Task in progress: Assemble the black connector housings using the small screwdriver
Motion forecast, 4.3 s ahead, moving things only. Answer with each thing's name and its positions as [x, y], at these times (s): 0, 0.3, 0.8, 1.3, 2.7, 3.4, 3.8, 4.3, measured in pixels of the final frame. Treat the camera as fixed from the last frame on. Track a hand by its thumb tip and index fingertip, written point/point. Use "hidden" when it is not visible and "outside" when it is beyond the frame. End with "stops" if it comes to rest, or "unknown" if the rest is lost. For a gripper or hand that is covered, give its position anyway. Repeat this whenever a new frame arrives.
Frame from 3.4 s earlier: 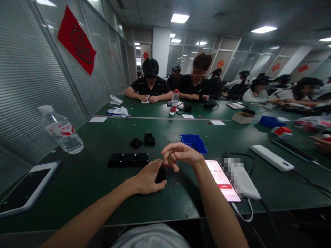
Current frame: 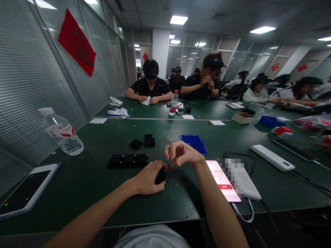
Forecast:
right hand: [178, 167]/[174, 158] [178, 167]/[172, 161] [174, 156]/[168, 158] [174, 157]/[171, 156] [177, 161]/[174, 161] [175, 150]/[174, 156] [178, 157]/[169, 157] [181, 164]/[176, 161]

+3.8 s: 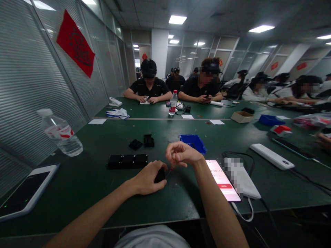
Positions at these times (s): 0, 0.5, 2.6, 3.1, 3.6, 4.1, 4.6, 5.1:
right hand: [177, 157]/[168, 157] [180, 163]/[175, 161] [177, 160]/[174, 160] [174, 152]/[170, 155] [176, 162]/[167, 157] [173, 150]/[168, 158] [176, 158]/[167, 153] [176, 160]/[172, 157]

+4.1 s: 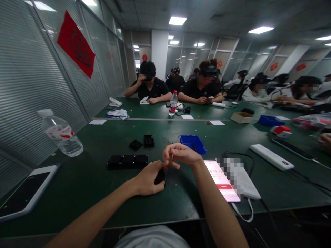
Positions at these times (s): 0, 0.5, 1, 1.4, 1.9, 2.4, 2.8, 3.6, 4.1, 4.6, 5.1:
left hand: [163, 182]/[169, 169] [163, 183]/[168, 171] [164, 183]/[168, 171] [163, 183]/[168, 170] [163, 182]/[169, 169] [163, 182]/[170, 170] [162, 182]/[171, 170] [163, 183]/[169, 171] [164, 183]/[168, 176] unknown
right hand: [173, 150]/[167, 159] [176, 159]/[167, 154] [176, 160]/[171, 158] [175, 154]/[165, 155] [176, 160]/[171, 166] [177, 161]/[173, 162] [172, 153]/[164, 161] [172, 153]/[166, 160] [174, 158]/[166, 158] [176, 154]/[171, 159] [182, 167]/[167, 158]

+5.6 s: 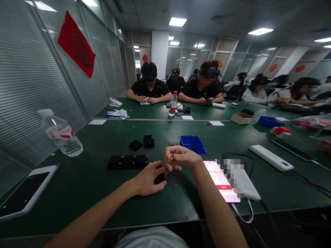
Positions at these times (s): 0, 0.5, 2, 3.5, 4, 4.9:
right hand: [176, 156]/[170, 160] [177, 163]/[168, 162] [175, 158]/[169, 158] [178, 161]/[173, 162] [173, 153]/[166, 158] [178, 160]/[168, 158]

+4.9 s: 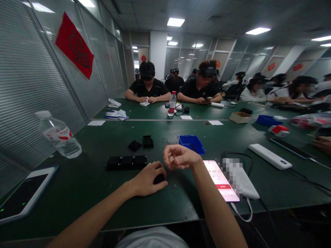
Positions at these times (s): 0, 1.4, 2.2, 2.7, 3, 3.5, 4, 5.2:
small gold-handled screwdriver: [171, 165] [169, 165] [167, 165] [169, 164] [172, 157] [170, 142] [168, 145] [169, 148]
left hand: [166, 184]/[166, 180] [167, 183]/[167, 179] [167, 183]/[167, 178] [166, 183]/[166, 179] [166, 183]/[165, 180] [166, 184]/[165, 180] [161, 184]/[166, 179] [155, 185]/[168, 175]
right hand: [177, 160]/[167, 158] [173, 156]/[167, 159] [170, 153]/[165, 159] [173, 156]/[163, 157] [177, 142]/[172, 143] [180, 129]/[180, 130] [166, 141]/[168, 139] [168, 156]/[163, 156]

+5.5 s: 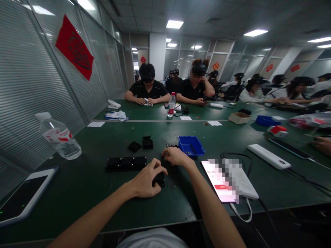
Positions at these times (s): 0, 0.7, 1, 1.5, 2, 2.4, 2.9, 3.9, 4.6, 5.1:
left hand: [156, 185]/[167, 175] [157, 186]/[168, 169] [155, 186]/[169, 168] [155, 185]/[170, 169] [160, 187]/[170, 170] [165, 189]/[169, 172] [162, 189]/[170, 172] [164, 187]/[168, 174] [164, 187]/[170, 175] [164, 186]/[171, 172]
right hand: [167, 159]/[162, 157] [166, 159]/[162, 157] [166, 159]/[162, 157] [166, 160]/[162, 157] [166, 160]/[162, 157] [165, 160]/[162, 157] [166, 160]/[162, 157] [165, 149]/[162, 149] [187, 147]/[185, 143] [186, 151]/[183, 146]

